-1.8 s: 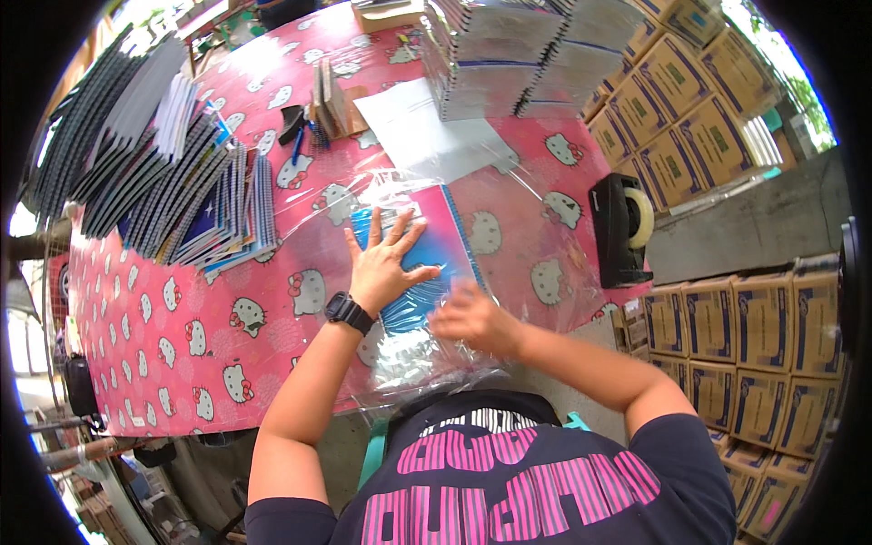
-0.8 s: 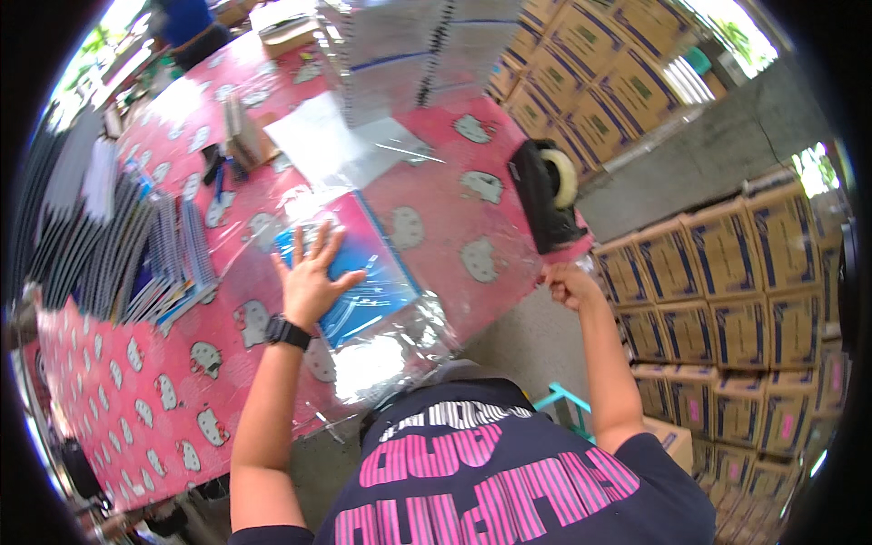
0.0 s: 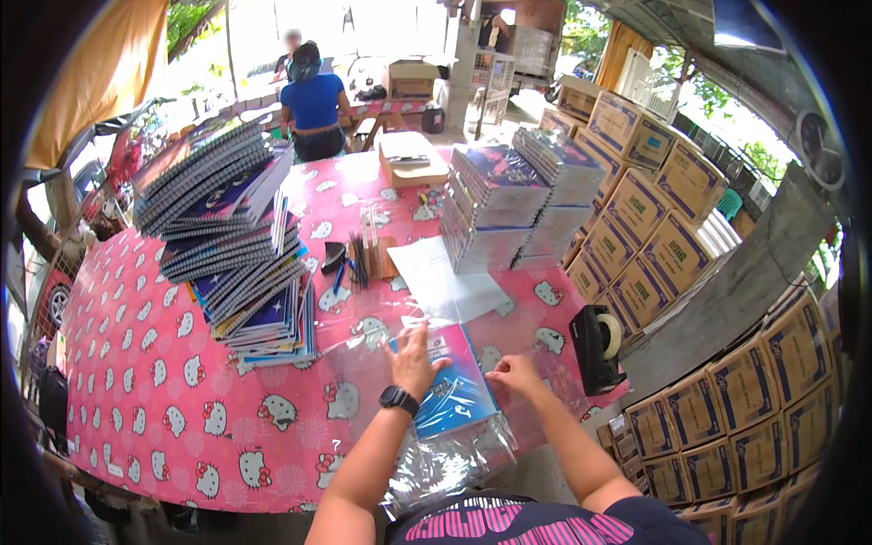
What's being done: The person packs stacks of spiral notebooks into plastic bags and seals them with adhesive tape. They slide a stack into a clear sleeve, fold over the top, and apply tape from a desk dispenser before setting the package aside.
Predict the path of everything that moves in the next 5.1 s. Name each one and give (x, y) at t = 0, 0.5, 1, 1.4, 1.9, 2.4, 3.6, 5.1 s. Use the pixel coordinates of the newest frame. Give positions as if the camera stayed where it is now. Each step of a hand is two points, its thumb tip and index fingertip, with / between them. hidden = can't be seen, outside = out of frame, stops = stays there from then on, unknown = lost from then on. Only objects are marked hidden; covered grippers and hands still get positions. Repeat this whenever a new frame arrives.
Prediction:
clear plastic wrap: (448, 405) (444, 400) (436, 407) (446, 399) (441, 396) (439, 389) stops
left hand: (448, 366)/(420, 323) (443, 416)/(406, 399) (418, 483)/(411, 476) (393, 358)/(380, 347) (404, 332)/(396, 327) (412, 310)/(405, 307) (412, 345)/(387, 322) (405, 347)/(394, 338)
right hand: (479, 375)/(494, 373) (473, 398)/(483, 389) (508, 452)/(509, 451) (454, 327)/(457, 316) (438, 323)/(438, 322) (436, 316)/(438, 322) (445, 337)/(444, 331) (439, 341)/(437, 337)

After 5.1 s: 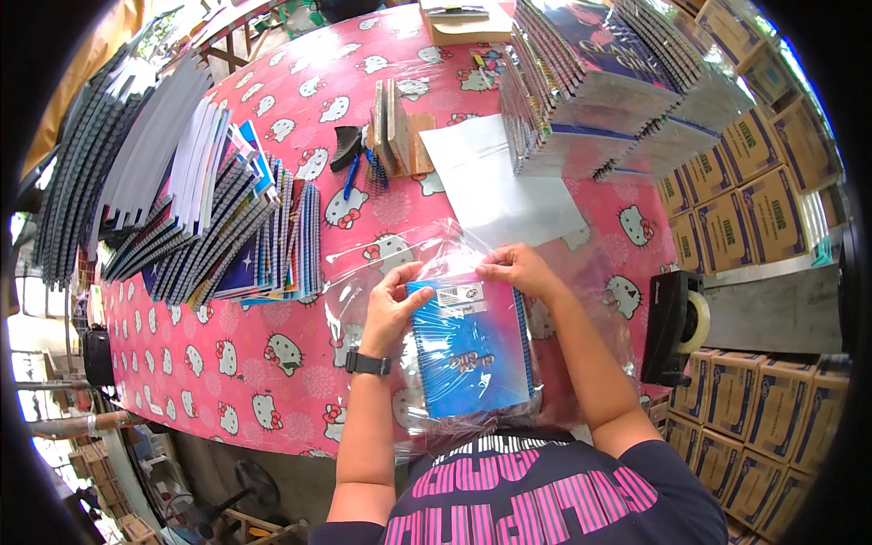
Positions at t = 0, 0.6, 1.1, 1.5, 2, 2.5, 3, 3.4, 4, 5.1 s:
clear plastic wrap: (470, 341) (471, 335) (470, 336) (469, 341) (469, 338) (469, 339) (469, 341) (468, 340) (470, 348) (470, 361)
left hand: (428, 287)/(418, 264) (442, 281)/(424, 244) (438, 278)/(422, 245) (430, 283)/(429, 272) (433, 262)/(425, 243) (443, 272)/(445, 256) (431, 260)/(435, 260) (441, 266)/(436, 266) (443, 275)/(440, 267) (415, 276)/(412, 276)
right hand: (479, 274)/(478, 263) (471, 251)/(456, 243) (486, 172)/(455, 184) (489, 268)/(486, 267) (477, 267)/(479, 269) (477, 266)/(478, 270) (474, 258)/(473, 262) (472, 256)/(475, 255) (452, 279)/(465, 274) (452, 294)/(449, 288)

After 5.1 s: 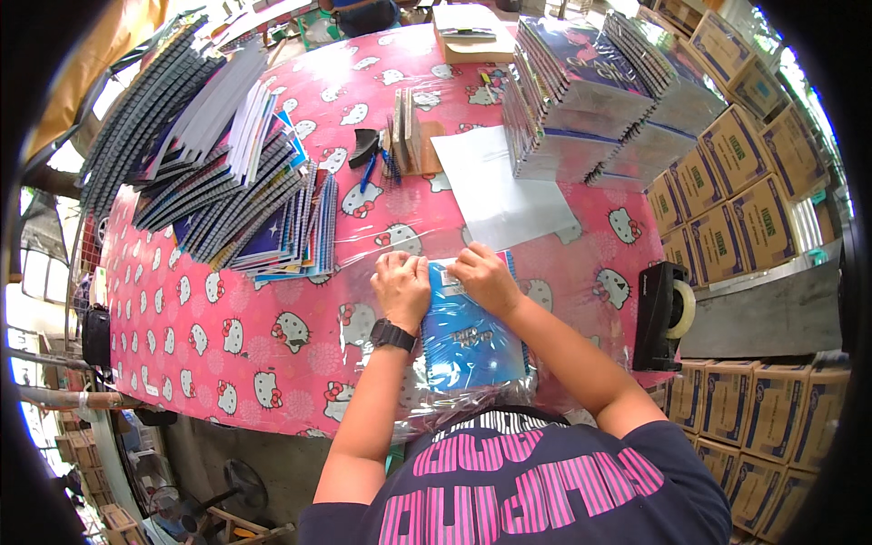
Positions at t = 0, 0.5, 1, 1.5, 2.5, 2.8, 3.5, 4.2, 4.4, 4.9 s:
stack of blue and pink spiral notebooks: (470, 324) (473, 321) (473, 320) (472, 319) (448, 332) (450, 327) (427, 367) (330, 329) (429, 357) (489, 354)
clear plastic wrap: (470, 341) (474, 344) (476, 350) (474, 348) (465, 333) (464, 331) (447, 368) (309, 305) (422, 339) (490, 350)
piece of clear tape: hidden hidden (680, 339) (475, 267) hidden hidden hidden hidden hidden hidden
left hand: (422, 260)/(419, 262) (457, 286)/(453, 269) (452, 281)/(450, 272) (452, 279)/(453, 274) (410, 317)/(391, 299) (458, 321)/(459, 270) (393, 418)/(342, 328) (271, 382)/(245, 330) (391, 381)/(367, 327) (467, 396)/(429, 334)
right hand: (455, 276)/(453, 270) (607, 317)/(608, 305) (681, 351)/(677, 354) (480, 272)/(483, 278) (527, 269)/(534, 249) (543, 333)/(544, 306) (487, 351)/(475, 313) (465, 365)/(484, 312) (508, 354)/(528, 286) (516, 376)/(527, 305)

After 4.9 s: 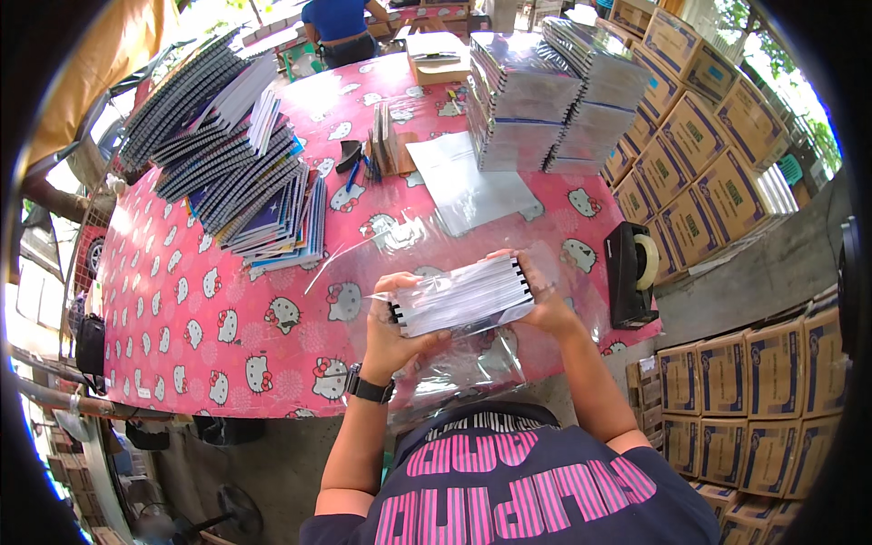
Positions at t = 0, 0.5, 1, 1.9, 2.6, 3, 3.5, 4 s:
stack of blue and pink spiral notebooks: (459, 300) (444, 321) (436, 321) (439, 327) stops
clear plastic wrap: (459, 296) (444, 317) (431, 308) (433, 312) (432, 315) (434, 315) (435, 321) (438, 326)
left hand: (442, 338)/(402, 279) (427, 351)/(376, 272) (372, 268)/(345, 261) (393, 277)/(390, 267) (391, 261)/(395, 257) (384, 255)/(390, 254) (390, 276)/(395, 270) (401, 287)/(406, 281)
right hand: (489, 325)/(489, 258) (487, 347)/(477, 282) (454, 257)/(462, 244) (446, 253)/(446, 255) (441, 253)/(443, 256) (440, 260)/(444, 267) (434, 261)/(439, 268) (414, 281)/(416, 272)

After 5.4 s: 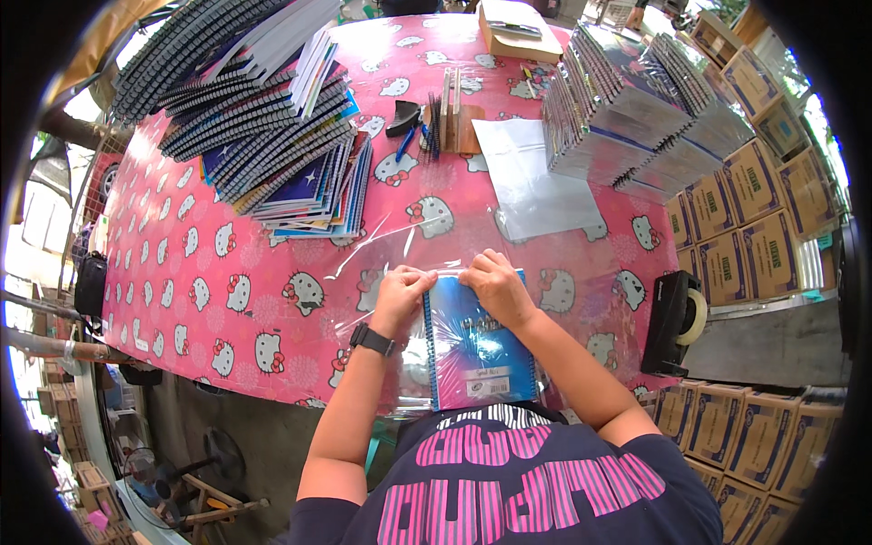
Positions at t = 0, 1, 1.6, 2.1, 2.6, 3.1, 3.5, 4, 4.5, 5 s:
stack of blue and pink spiral notebooks: (480, 341) (486, 331) (485, 335) (490, 338) (484, 336) (489, 334) (484, 329) (586, 282) (637, 55) (641, 56)
clear plastic wrap: (480, 341) (486, 331) (485, 335) (490, 338) (484, 336) (489, 334) (484, 329) (586, 282) (637, 55) (641, 56)
piece of clear tape: hidden (690, 347) (597, 344) (554, 328) (503, 273) (499, 294) hidden hidden hidden hidden
left hand: (435, 274)/(433, 286) (493, 316)/(478, 276) (494, 320)/(478, 280) (495, 322)/(481, 282) (488, 337)/(470, 300) (484, 300)/(471, 266) (452, 324)/(430, 304) (550, 250)/(536, 201) (607, 37)/(598, 42) (599, 13)/(594, 34)
right hand: (470, 282)/(466, 280) (694, 350)/(690, 349) (600, 352)/(596, 354) (561, 329)/(558, 330) (512, 269)/(509, 273) (503, 306)/(532, 289) (517, 359)/(523, 342) (651, 312)/(648, 229) (750, 116)/(741, 117) (737, 113)/(739, 116)

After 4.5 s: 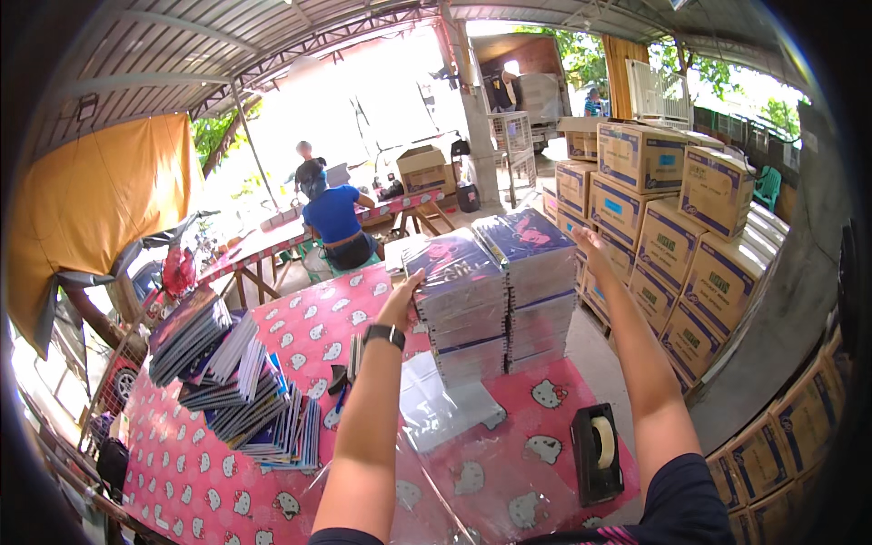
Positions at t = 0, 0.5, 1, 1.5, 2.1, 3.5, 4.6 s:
stack of blue and pink spiral notebooks: (187, 331) (187, 331) (183, 332) (167, 329) (384, 467) (405, 524) (409, 492)
left hand: (422, 273)/(425, 277) (415, 253)/(427, 267) (155, 357)/(167, 359) (161, 376)/(157, 366) (362, 515)/(343, 466) outside/(371, 497) (393, 492)/(394, 494)
right hand: (575, 227)/(584, 227) (576, 230)/(587, 225) (206, 364)/(182, 315) (171, 349)/(152, 319) (405, 503)/(411, 441) outside/(441, 496) (500, 474)/(507, 471)

